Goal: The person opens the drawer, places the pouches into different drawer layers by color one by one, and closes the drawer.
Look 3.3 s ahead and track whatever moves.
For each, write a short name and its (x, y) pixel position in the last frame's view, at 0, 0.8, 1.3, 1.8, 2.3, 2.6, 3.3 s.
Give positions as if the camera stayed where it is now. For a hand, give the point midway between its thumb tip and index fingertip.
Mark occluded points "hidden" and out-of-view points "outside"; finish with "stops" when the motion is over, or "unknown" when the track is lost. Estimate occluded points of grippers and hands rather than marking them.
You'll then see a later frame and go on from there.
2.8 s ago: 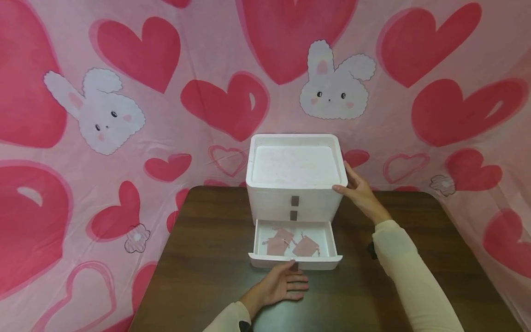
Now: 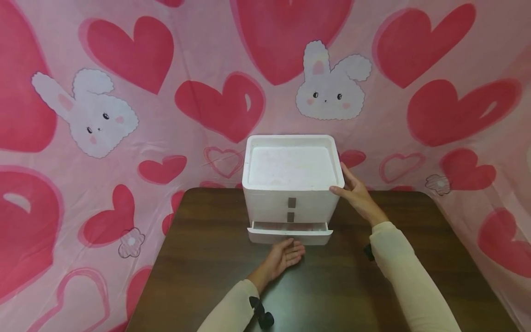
left hand: (298, 244) (297, 232) (297, 231) (296, 233) (297, 241) (294, 242) (276, 240)

